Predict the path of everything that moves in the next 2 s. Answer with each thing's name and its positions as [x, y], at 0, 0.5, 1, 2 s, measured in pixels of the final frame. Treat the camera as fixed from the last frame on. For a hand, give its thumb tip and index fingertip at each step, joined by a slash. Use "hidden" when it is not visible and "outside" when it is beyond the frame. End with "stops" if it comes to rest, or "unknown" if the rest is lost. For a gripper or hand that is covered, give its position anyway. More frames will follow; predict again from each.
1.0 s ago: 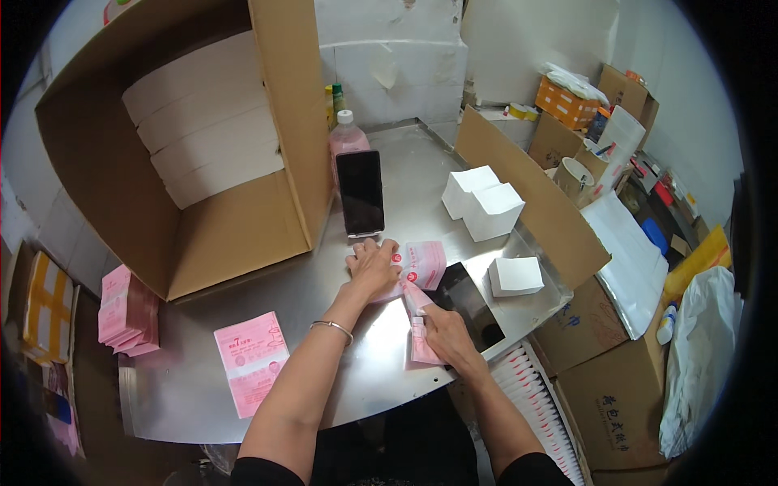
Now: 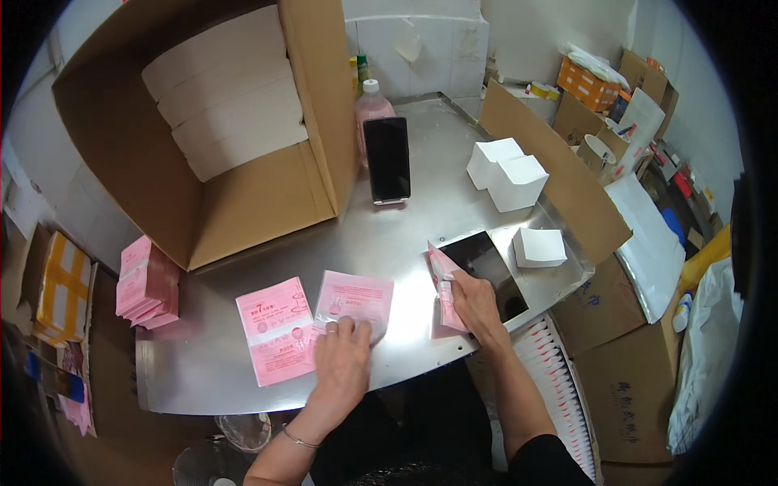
pink printed pouch: [354, 305] [358, 319] [377, 317] [410, 325]
small white card: [542, 244] [542, 244] [548, 244] [409, 347]
left hand: [358, 341]/[361, 320] [374, 354]/[366, 321] [384, 347]/[381, 334] [414, 365]/[401, 322]
right hand: [455, 282]/[453, 282] [465, 280]/[464, 280] [529, 252]/[537, 252] [419, 364]/[408, 341]

